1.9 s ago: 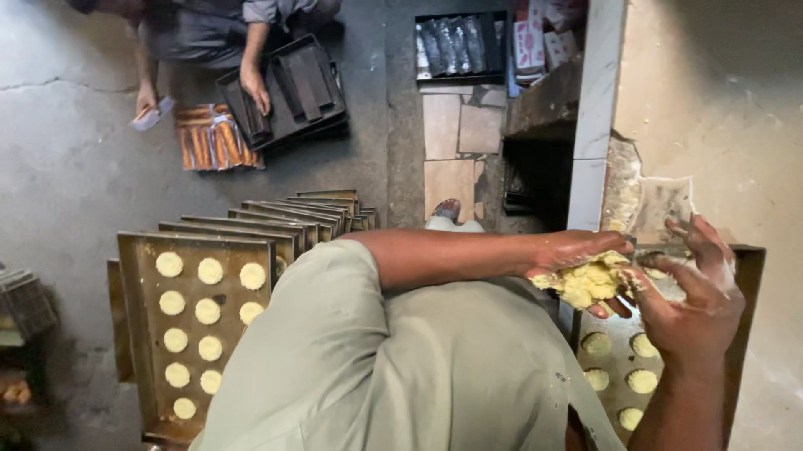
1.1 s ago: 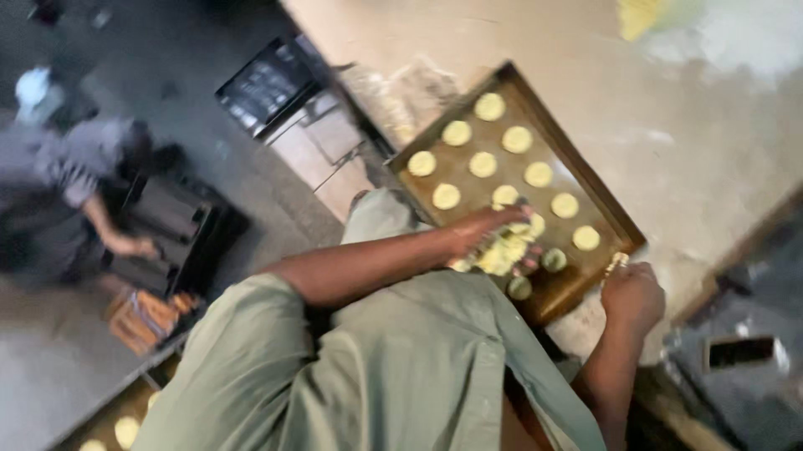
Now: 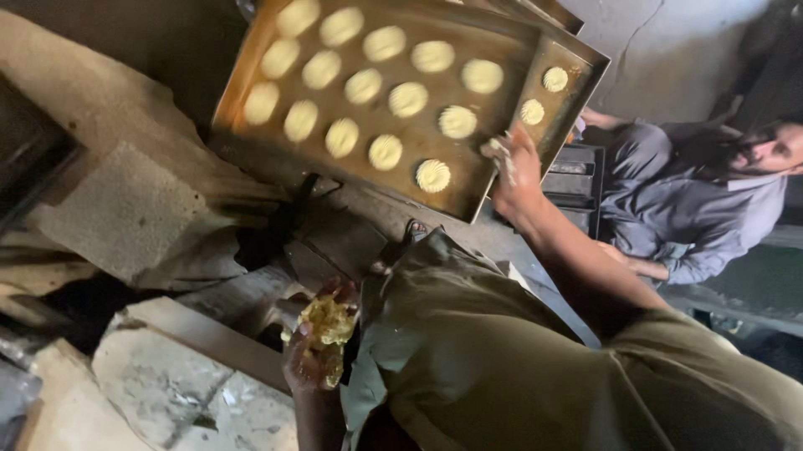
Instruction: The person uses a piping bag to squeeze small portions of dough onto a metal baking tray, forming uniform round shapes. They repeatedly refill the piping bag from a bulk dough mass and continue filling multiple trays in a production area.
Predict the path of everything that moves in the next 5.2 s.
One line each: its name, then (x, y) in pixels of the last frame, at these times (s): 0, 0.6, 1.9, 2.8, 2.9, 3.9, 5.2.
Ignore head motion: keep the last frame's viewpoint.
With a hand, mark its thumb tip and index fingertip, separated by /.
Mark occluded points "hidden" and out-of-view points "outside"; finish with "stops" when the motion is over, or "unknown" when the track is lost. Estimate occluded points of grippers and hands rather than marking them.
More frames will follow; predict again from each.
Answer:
metal baking tray with dough rounds: (374, 100) (494, 83) (494, 68) stops
yellow dough lump with metal piping nozzle: (324, 326) (356, 213) (395, 227) (527, 298) (529, 304) (593, 318) (542, 394)
left hand: (305, 327)/(326, 293) (349, 206)/(350, 181) (407, 207)/(420, 206) (514, 315)/(521, 285) (512, 322)/(518, 296) (611, 302)/(621, 346) (561, 409)/(553, 399)
right hand: (499, 141)/(497, 132) (413, 173)/(386, 180) (432, 203)/(424, 209) (532, 325)/(554, 308) (543, 333)/(555, 314) (538, 295)/(633, 322) outside

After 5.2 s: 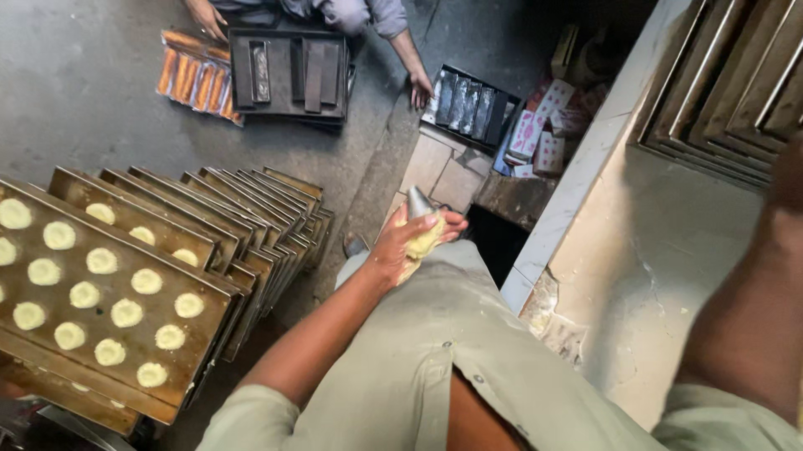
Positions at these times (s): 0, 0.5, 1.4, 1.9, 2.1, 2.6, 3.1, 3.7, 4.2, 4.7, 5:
mostly bare metal baking tray: hidden hidden outside (538, 447) (542, 430) (529, 428) (510, 411) (531, 421) stops
yellow dough lump with metal piping nozzle: (424, 231) (438, 121) (491, 329) (509, 291) (549, 347) (620, 446) (512, 400) (523, 417) (554, 421) (529, 418) (516, 409)
left hand: (434, 219)/(438, 206) (412, 67)/(485, 101) (524, 317)/(514, 332) (533, 289)/(543, 299) unknown
right hand: (727, 135)/(772, 106) (656, 226)/(701, 211) (546, 405)/(581, 427) (527, 440)/(541, 434) outside outside outside (533, 434)/(543, 420) (566, 405)/(571, 405) (543, 424)/(547, 406) (533, 396)/(536, 383)

